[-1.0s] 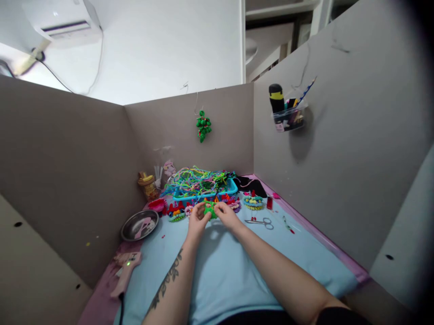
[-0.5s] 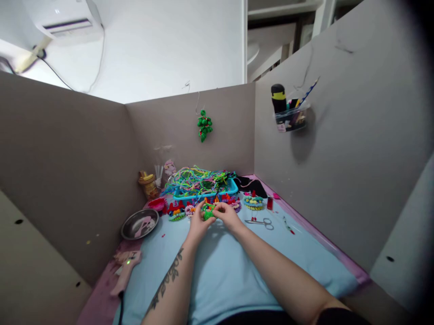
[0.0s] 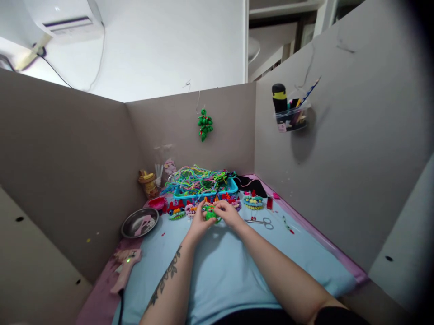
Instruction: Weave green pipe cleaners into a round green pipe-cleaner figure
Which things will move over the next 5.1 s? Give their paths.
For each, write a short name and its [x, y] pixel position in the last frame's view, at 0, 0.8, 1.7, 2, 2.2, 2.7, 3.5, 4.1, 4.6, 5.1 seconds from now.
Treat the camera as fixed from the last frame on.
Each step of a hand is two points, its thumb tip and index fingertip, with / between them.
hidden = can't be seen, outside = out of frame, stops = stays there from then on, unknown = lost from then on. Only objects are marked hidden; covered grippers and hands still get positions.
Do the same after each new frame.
left hand: [217, 218]/[206, 201] [217, 218]/[206, 200] [214, 215]/[202, 196] [219, 223]/[208, 199] [219, 224]/[210, 199] [220, 226]/[210, 200] [206, 210]/[198, 197] [208, 210]/[199, 200] [206, 209]/[197, 202] [212, 217]/[209, 206]
right hand: [214, 210]/[216, 212] [213, 212]/[216, 213] [216, 205]/[216, 207] [216, 207]/[213, 209] [216, 208]/[215, 209] [216, 207]/[215, 209] [211, 216]/[214, 216] [213, 210]/[216, 211] [219, 203]/[217, 198] [224, 209]/[215, 208]

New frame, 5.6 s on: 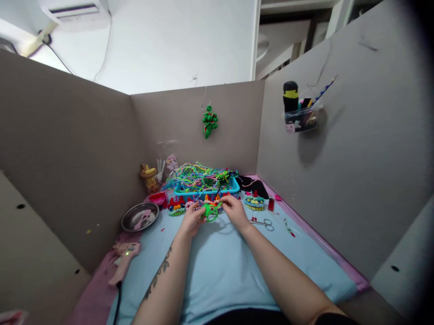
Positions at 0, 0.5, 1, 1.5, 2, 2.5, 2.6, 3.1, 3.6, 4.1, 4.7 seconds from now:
right hand: [224, 204]/[219, 202] [219, 211]/[213, 211] [209, 220]/[211, 203] [213, 211]/[214, 204] [228, 205]/[219, 211] unknown

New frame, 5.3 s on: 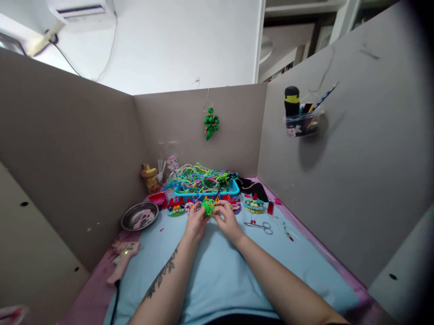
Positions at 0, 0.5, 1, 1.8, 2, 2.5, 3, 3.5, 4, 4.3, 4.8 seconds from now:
left hand: [205, 207]/[200, 203] [200, 205]/[195, 201] [210, 210]/[203, 202] [213, 213]/[206, 203] [214, 212]/[205, 203] [209, 210]/[203, 206] [209, 209]/[203, 205] [213, 212]/[209, 208] [215, 214]/[212, 209] [216, 214]/[211, 210] [209, 209]/[201, 205]

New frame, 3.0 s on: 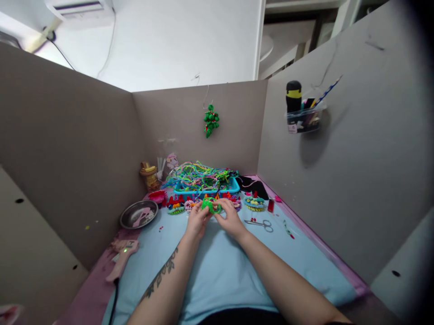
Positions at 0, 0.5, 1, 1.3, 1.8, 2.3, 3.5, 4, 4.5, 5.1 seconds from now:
round green pipe-cleaner figure: [209, 207] [212, 208] [212, 211] [214, 211] [208, 205] [209, 207] [212, 208] [212, 209] [216, 214] [218, 205]
left hand: [209, 207]/[203, 202] [213, 210]/[209, 206] [215, 212]/[212, 207] [216, 212]/[211, 207] [209, 207]/[201, 203] [210, 208]/[202, 205] [216, 212]/[207, 204] [217, 213]/[208, 203] [219, 217]/[213, 205] [211, 207]/[204, 201]
right hand: [215, 214]/[213, 206] [218, 209]/[216, 205] [218, 210]/[217, 209] [218, 211]/[217, 212] [212, 212]/[212, 213] [215, 213]/[214, 204] [219, 209]/[217, 212] [218, 208]/[220, 209] [219, 207]/[221, 209] [225, 200]/[224, 207]

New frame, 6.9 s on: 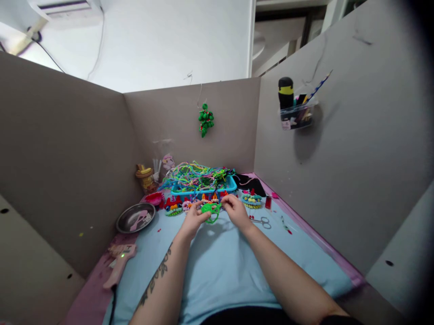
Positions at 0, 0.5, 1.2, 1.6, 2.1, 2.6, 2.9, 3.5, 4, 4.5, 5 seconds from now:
left hand: [212, 213]/[204, 202] [212, 214]/[205, 203] [210, 211]/[201, 201] [211, 213]/[203, 203] [212, 215]/[206, 203] [210, 210]/[203, 200] [210, 209]/[202, 201] [208, 207]/[200, 201] [205, 205]/[197, 200] [211, 208]/[208, 203] [214, 213]/[209, 203]
right hand: [224, 203]/[221, 205] [223, 205]/[219, 206] [225, 203]/[219, 204] [224, 205]/[219, 206] [224, 205]/[219, 207] [213, 215]/[211, 202] [211, 221]/[210, 199] [216, 209]/[215, 210] stops

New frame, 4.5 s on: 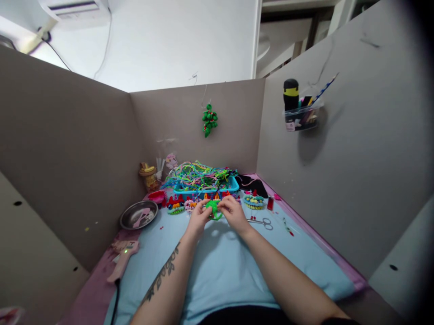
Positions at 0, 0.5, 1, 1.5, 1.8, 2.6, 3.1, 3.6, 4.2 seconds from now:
right hand: [220, 207]/[217, 208] [220, 207]/[219, 208] [219, 208]/[220, 212] [210, 213]/[213, 212] [220, 203]/[226, 207] [217, 206]/[220, 212] [220, 204]/[222, 209] [219, 208]/[223, 211] [221, 205]/[227, 210]

